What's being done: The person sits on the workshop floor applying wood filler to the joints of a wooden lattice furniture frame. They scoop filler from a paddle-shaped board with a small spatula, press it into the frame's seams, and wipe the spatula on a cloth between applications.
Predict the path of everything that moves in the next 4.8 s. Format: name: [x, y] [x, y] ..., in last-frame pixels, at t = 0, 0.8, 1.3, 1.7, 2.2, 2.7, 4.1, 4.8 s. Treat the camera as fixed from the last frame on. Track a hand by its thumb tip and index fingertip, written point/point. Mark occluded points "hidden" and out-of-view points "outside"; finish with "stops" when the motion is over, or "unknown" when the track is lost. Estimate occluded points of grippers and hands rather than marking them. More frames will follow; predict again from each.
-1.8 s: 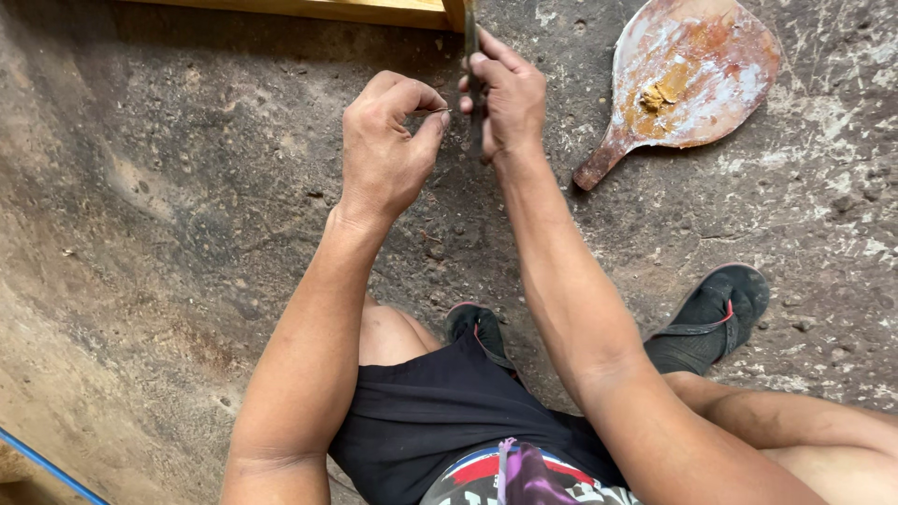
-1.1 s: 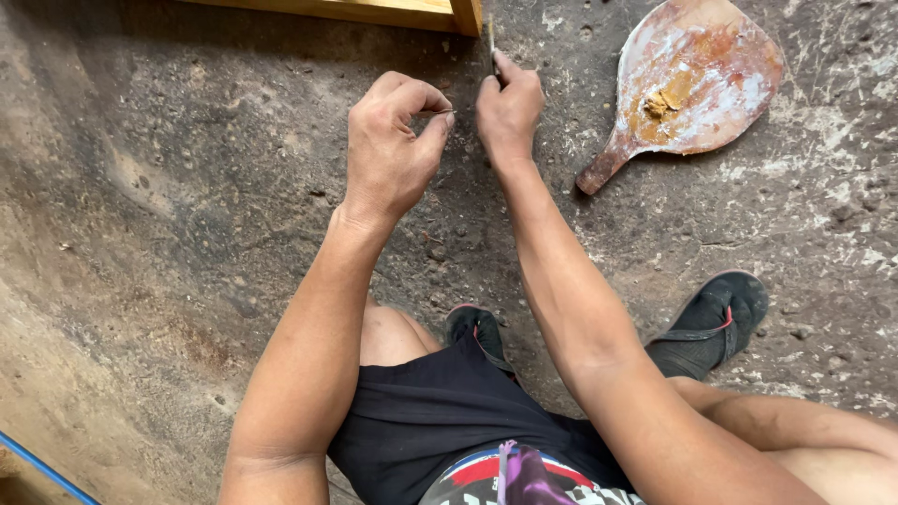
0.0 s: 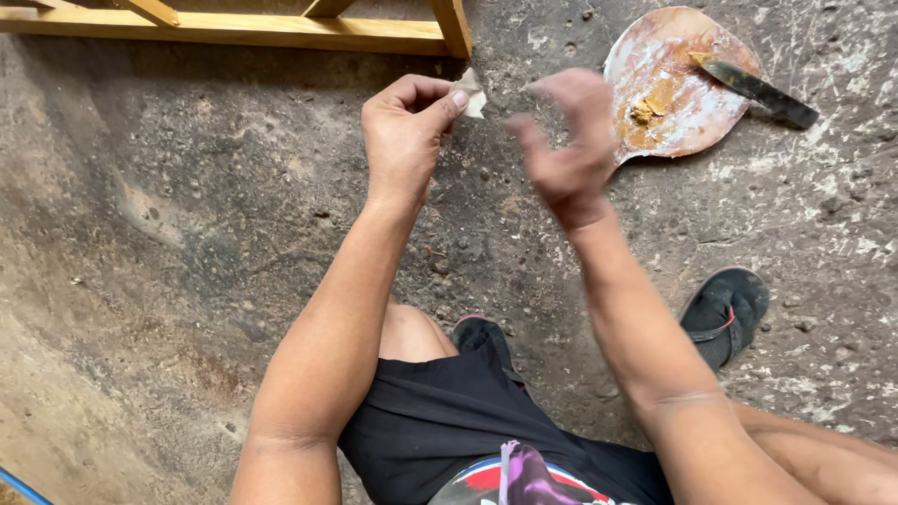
small worn sandpaper scrap: [470, 94] [470, 108] [450, 119] [447, 118] [499, 64] [481, 44] [472, 25] hidden
left hand: [464, 94]/[461, 92] [451, 101]/[447, 114] [441, 115]/[437, 129] [435, 115]/[439, 131] [446, 112]/[438, 120] [434, 120]/[429, 129] [438, 120]/[430, 124] [610, 194]/[575, 155]
right hand: [530, 112]/[549, 90] [489, 109]/[486, 102] [455, 142]/[462, 114] [445, 137]/[449, 129] [503, 45]/[501, 42] [481, 11]/[482, 14] [476, 54]/outside [747, 119]/[780, 76]

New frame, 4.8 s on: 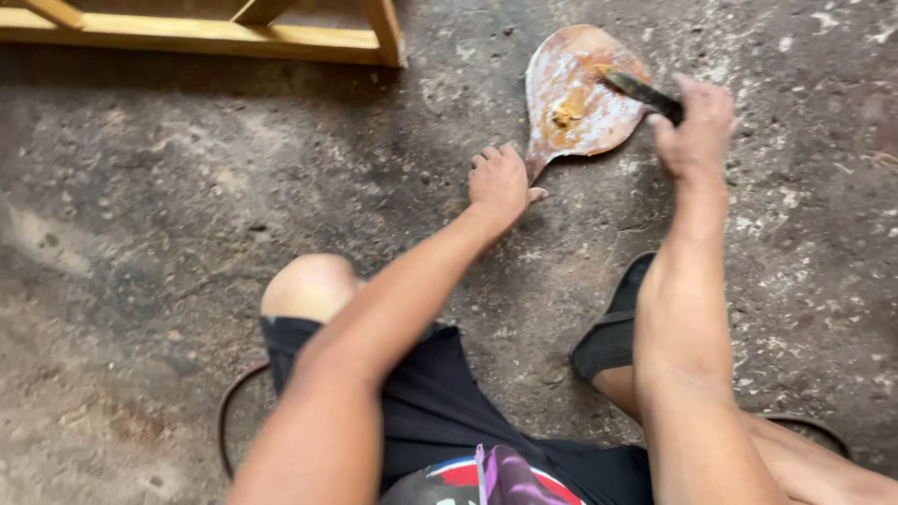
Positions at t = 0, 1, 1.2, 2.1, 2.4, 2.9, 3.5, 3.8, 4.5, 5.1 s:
paddle-shaped wooden filler board: [582, 95] hidden hidden outside hidden hidden hidden hidden hidden hidden
dark knife-like spatula: [644, 94] hidden hidden outside hidden hidden hidden hidden hidden hidden
left hand: [540, 193]/[506, 159] outside unknown

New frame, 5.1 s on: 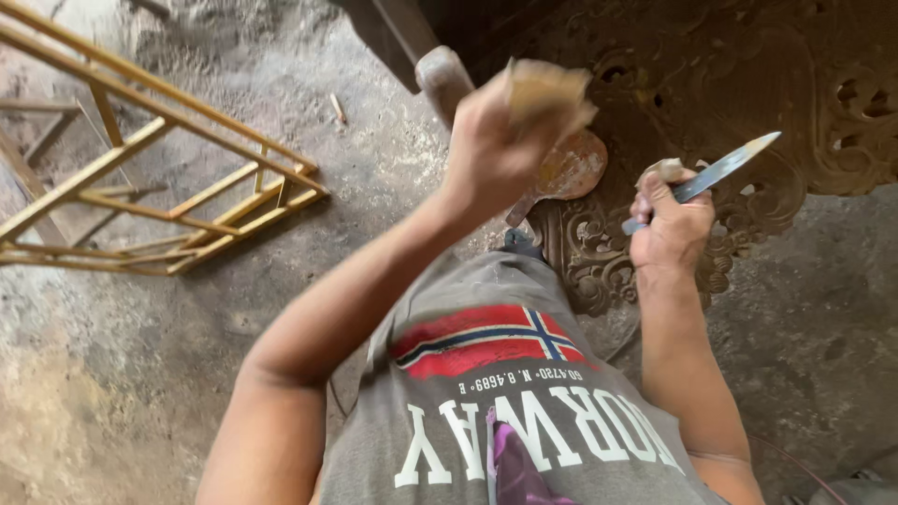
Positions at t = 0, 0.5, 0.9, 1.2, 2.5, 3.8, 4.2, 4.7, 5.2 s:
paddle-shaped wooden filler board: [570, 167] [570, 167] [570, 167] [547, 167] [85, 383] [274, 279] [265, 273] stops
dark knife-like spatula: [709, 177] [690, 216] [689, 288] [694, 278] [166, 314] [265, 262] [273, 236] [284, 244] [323, 231]
small torn pale sandpaper piece: [668, 171] [651, 203] [646, 281] [647, 276] [166, 339] [261, 269] [271, 242] [278, 245] [317, 232]
right hand: [655, 169]/[666, 173] [646, 206]/[650, 208] [648, 282]/[651, 283] [646, 280]/[651, 279] [166, 337]/[170, 334] [261, 269]/[265, 271] [275, 244]/[277, 246] [284, 247]/[281, 248] [323, 238]/[321, 237]

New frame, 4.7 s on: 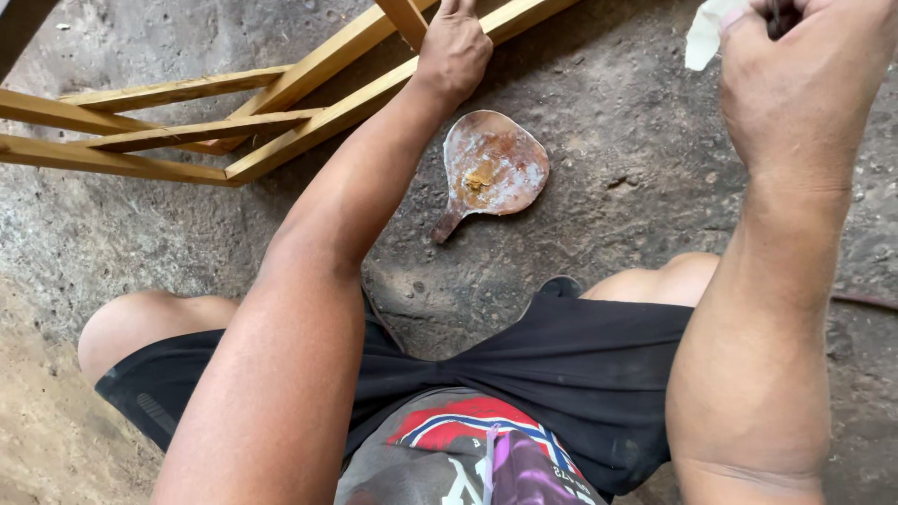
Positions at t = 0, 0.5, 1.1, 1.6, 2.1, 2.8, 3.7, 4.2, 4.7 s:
dark knife-like spatula: [776, 17] outside outside outside [411, 7] [548, 183] [519, 216] [291, 178] hidden
small torn pale sandpaper piece: [710, 31] outside outside [583, 13] [384, 79] [331, 60] hidden hidden hidden
left hand: [471, 49]/[459, 50] [473, 72]/[461, 64] [403, 131]/[410, 121] [438, 118]/[434, 116] [386, 84]/[380, 92] [322, 70]/[321, 73] [263, 82]/[261, 107] [133, 130]/[150, 154] unknown
right hand: [753, 38]/[735, 41] [851, 11]/[849, 8] outside outside [418, 47]/[424, 28] [554, 194]/[556, 184] [527, 229]/[521, 211] [316, 192]/[305, 181] [256, 204]/[269, 188]

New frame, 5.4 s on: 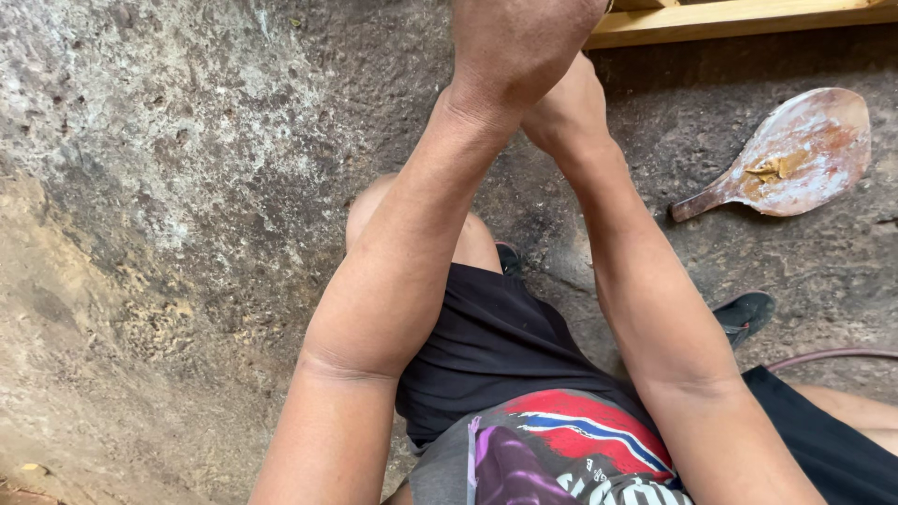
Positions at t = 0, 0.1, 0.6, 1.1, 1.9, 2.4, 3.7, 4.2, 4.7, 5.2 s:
dark knife-like spatula: hidden hidden hidden hidden hidden hidden [824, 45] [755, 206] [733, 208] [838, 75]
right hand: [491, 78]/[504, 81] [493, 69]/[507, 69] [499, 78]/[517, 70] [480, 82]/[498, 70] [485, 81]/[496, 62] [540, 102]/[526, 78] [833, 76]/[829, 46] [761, 232]/[764, 208] [742, 226]/[745, 199] [829, 113]/[842, 85]

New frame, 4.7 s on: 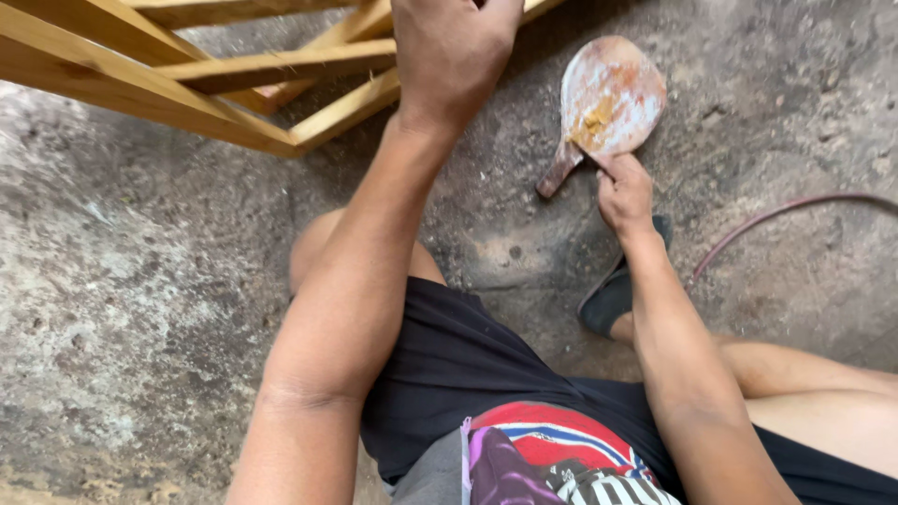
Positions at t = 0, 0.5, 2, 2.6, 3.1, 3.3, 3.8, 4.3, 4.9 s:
dark knife-like spatula: [591, 157] [594, 30] outside outside outside outside hidden hidden [519, 85]
right hand: [606, 168]/[595, 146] [606, 61]/[601, 36] [594, 23]/[597, 8] [595, 26]/[597, 5] [603, 21]/[594, 1] [601, 17]/[583, 0] outside unknown

